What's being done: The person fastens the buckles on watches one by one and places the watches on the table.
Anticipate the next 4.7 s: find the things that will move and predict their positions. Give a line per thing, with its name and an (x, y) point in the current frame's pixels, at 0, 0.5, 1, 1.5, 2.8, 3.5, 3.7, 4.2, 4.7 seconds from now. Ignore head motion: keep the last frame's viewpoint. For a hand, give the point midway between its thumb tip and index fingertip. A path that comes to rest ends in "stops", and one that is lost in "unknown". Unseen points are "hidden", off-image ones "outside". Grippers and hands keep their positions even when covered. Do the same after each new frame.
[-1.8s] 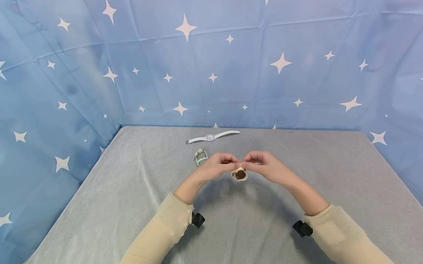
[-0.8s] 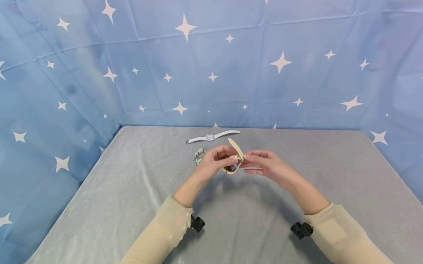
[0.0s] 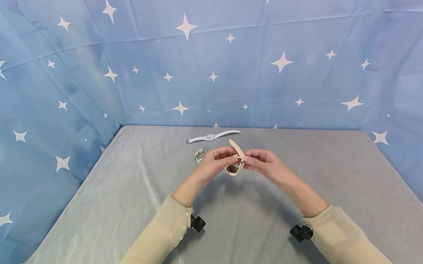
right hand: (247, 160) (249, 152) (245, 150) (248, 152) (251, 157) (251, 158) (251, 160) (249, 162) (251, 159)

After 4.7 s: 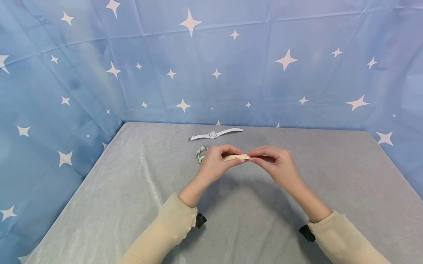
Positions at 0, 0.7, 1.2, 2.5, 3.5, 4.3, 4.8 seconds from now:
cream-colored watch: (237, 158) (236, 157) (240, 161) (247, 172) (244, 159) (241, 157) (240, 159)
left hand: (249, 158) (246, 158) (248, 162) (239, 157) (243, 159) (244, 153) (245, 155)

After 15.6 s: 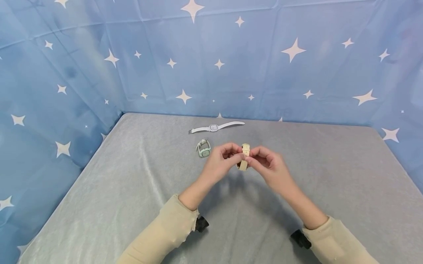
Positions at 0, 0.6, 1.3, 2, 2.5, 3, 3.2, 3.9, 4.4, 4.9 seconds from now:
cream-colored watch: (245, 157) (246, 160) (247, 164) (242, 174) (237, 167) (239, 162) (240, 157) (247, 149) (247, 153) (249, 154)
left hand: (249, 156) (252, 157) (253, 153) (248, 160) (242, 156) (243, 156) (244, 152) (247, 143) (247, 158) (248, 158)
right hand: (252, 160) (255, 161) (256, 159) (252, 165) (248, 166) (251, 160) (253, 155) (259, 149) (258, 155) (259, 157)

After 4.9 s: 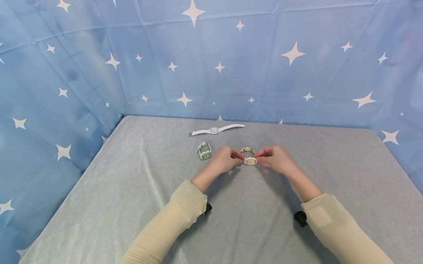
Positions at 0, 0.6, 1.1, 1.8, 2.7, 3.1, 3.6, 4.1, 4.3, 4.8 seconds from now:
white watch: (214, 131) (214, 131) (214, 131) (214, 131) (214, 131) (214, 131) (216, 130) (217, 129) (220, 127) (225, 126)
left hand: (249, 160) (246, 159) (242, 154) (226, 137) (208, 129) (207, 134) (210, 131) (214, 127) (215, 125) (221, 121)
right hand: (260, 159) (262, 157) (262, 153) (258, 145) (256, 145) (257, 146) stops

